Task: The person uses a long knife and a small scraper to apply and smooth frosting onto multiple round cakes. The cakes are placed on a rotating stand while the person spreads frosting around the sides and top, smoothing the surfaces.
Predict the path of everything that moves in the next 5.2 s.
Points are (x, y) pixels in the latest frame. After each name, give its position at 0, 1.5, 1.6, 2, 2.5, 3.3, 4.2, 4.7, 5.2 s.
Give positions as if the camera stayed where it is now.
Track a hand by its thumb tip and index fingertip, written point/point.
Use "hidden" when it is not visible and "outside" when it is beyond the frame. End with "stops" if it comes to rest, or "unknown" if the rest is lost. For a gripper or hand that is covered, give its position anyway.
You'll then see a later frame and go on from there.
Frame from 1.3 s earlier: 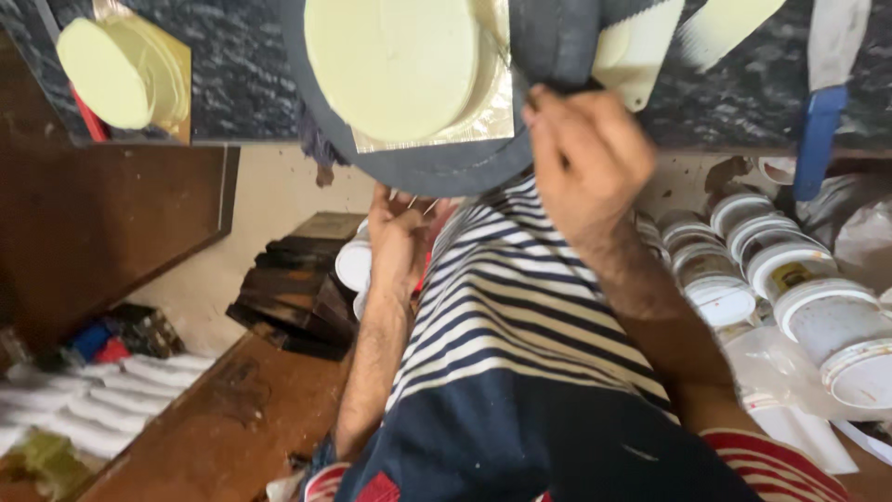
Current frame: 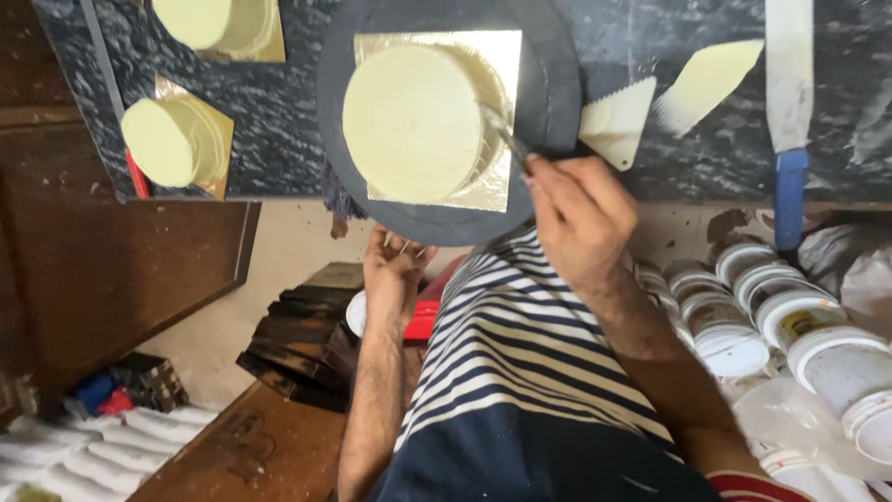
tall frosted cake with ridged sides on gold board: (422, 121) (352, 174) (376, 164) (304, 206) (305, 187) (306, 159) (119, 200) (119, 200) hidden
roughly frosted cake on gold board: (170, 141) (170, 141) (170, 141) (116, 256) (129, 220) (96, 289) (16, 432) (354, 307) (391, 209)
round dark gray cake turntable: (449, 114) (101, 330) stops
long palette knife with blue handle: (790, 100) (790, 100) (790, 100) (790, 100) (790, 100) (790, 100) (790, 100) (790, 100) (843, 126)
small metal scraper: (506, 138) (619, 179) stops
left hand: (415, 256)/(397, 216) (348, 268)/(360, 257) (294, 292)/(310, 281) (236, 260)/(260, 258) (239, 232)/(264, 237) (232, 286)/(233, 275) (248, 378)/(248, 362) (373, 295)/(381, 274) (374, 240)/(349, 206)
right hand: (546, 161)/(545, 152) (495, 147)/(488, 136) (508, 135)/(503, 124) (464, 201)/(434, 217) unknown

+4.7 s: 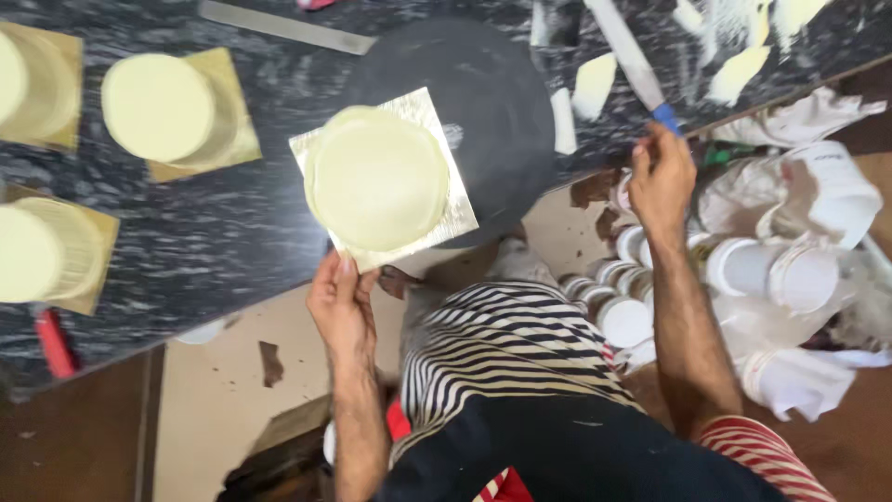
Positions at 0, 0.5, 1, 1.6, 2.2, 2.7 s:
roughly frosted cake on gold board: (376, 179) (348, 119) (368, 119) (384, 144) (371, 151) (403, 100)
round dark gray cake turntable: (446, 135) (446, 135) (446, 135) (395, 150) (367, 168) (396, 124)
long palette knife with blue handle: (630, 59) (647, 21) (568, 136) (622, 77) (592, 79) (505, 73)
left hand: (345, 261)/(345, 243) (331, 207)/(295, 182) (355, 205)/(320, 174) (371, 208)/(334, 175) (361, 211)/(318, 194) (286, 111)/(283, 135)
right hand: (633, 149)/(647, 126) (655, 64)/(659, 33) (613, 194)/(617, 165) (633, 159)/(638, 126) (602, 128)/(587, 144) (553, 129)/(544, 86)

